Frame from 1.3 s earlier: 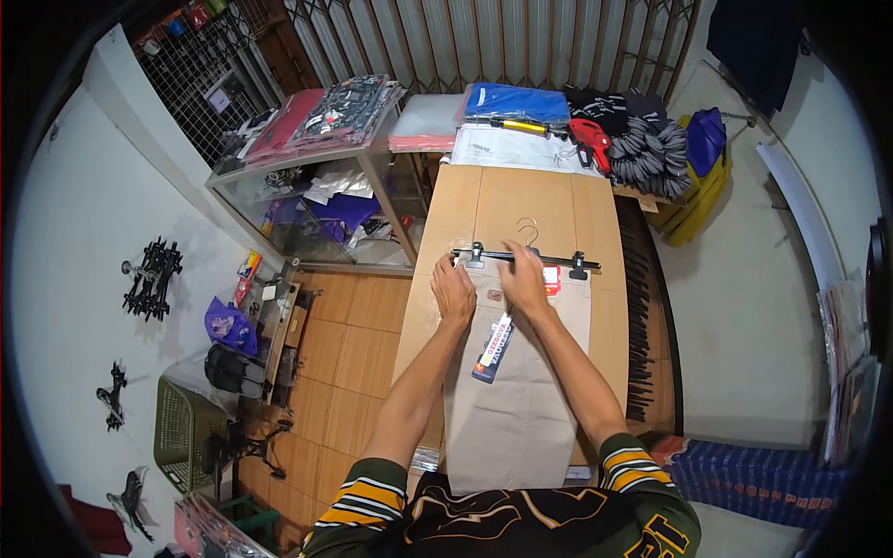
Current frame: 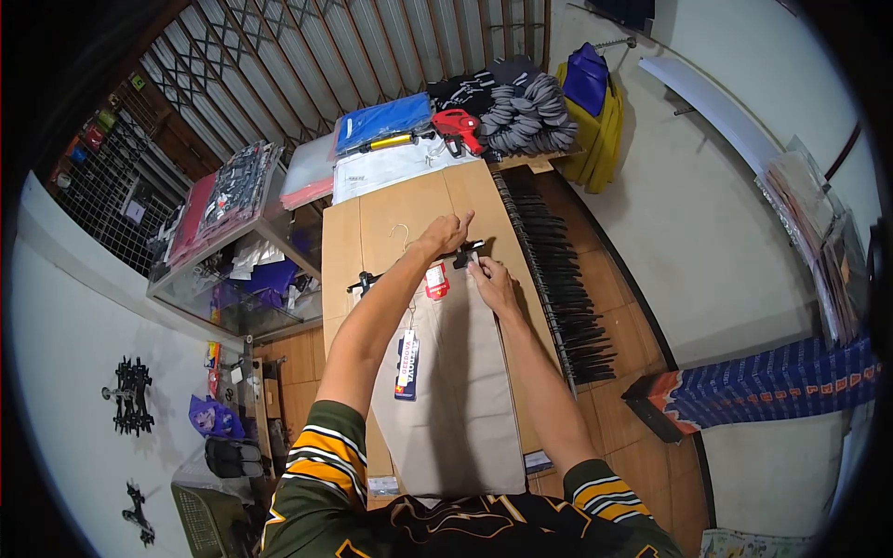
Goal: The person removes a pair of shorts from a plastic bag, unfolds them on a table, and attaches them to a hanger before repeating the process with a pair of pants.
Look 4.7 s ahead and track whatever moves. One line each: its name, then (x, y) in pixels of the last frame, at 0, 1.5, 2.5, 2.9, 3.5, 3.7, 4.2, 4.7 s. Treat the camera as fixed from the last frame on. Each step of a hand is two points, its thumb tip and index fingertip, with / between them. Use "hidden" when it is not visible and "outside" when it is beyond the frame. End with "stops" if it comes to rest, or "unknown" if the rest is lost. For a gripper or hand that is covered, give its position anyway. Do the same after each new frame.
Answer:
beige shorts with tags: (446, 377) (446, 376) (445, 380) (445, 381) (444, 386) (441, 384) (442, 421) outside
black clip hanger: (416, 262) (411, 262) (409, 267) (410, 271) (413, 269) (410, 271) (432, 311) (501, 557)
left hand: (467, 223)/(468, 214) (464, 208)/(449, 233) (469, 216)/(451, 241) (469, 222)/(454, 245) (432, 249)/(420, 241) (362, 301)/(337, 296) (360, 356)/(364, 348) (396, 549)/(399, 541)
right hand: (469, 265)/(474, 267) (475, 264)/(476, 267) (474, 270)/(474, 265) (476, 268)/(476, 266) (470, 270)/(477, 266) (469, 272)/(470, 263) (509, 329)/(507, 316) outside

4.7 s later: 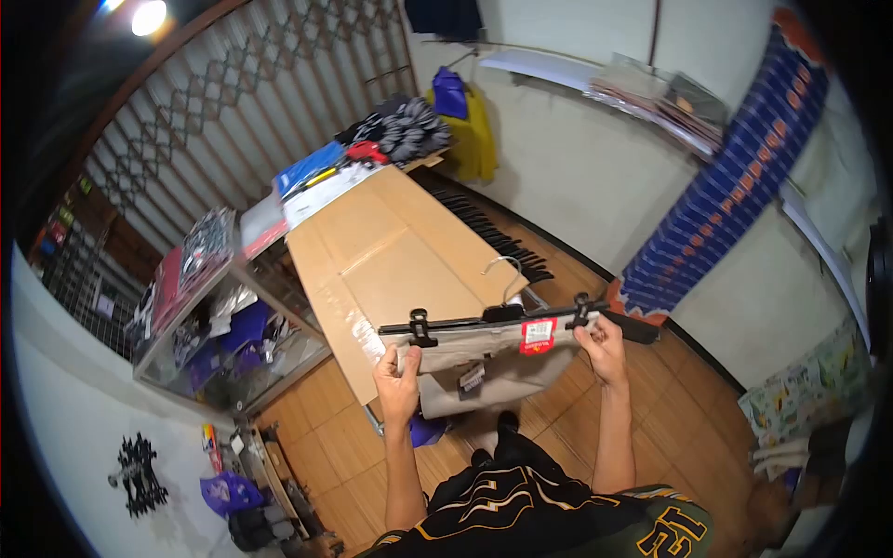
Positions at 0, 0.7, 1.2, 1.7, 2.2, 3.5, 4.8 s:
beige shorts with tags: (491, 370) (738, 479) (744, 548) outside hidden (838, 415) (834, 379)
black clip hanger: (501, 317) (762, 460) (757, 548) hidden hidden (849, 396) (850, 349)
left hand: (417, 347)/(418, 349) (745, 431)/(739, 433) (768, 511)/(765, 511) unknown
right hand: (575, 330)/(573, 319) (755, 504)/(757, 498) outside unknown

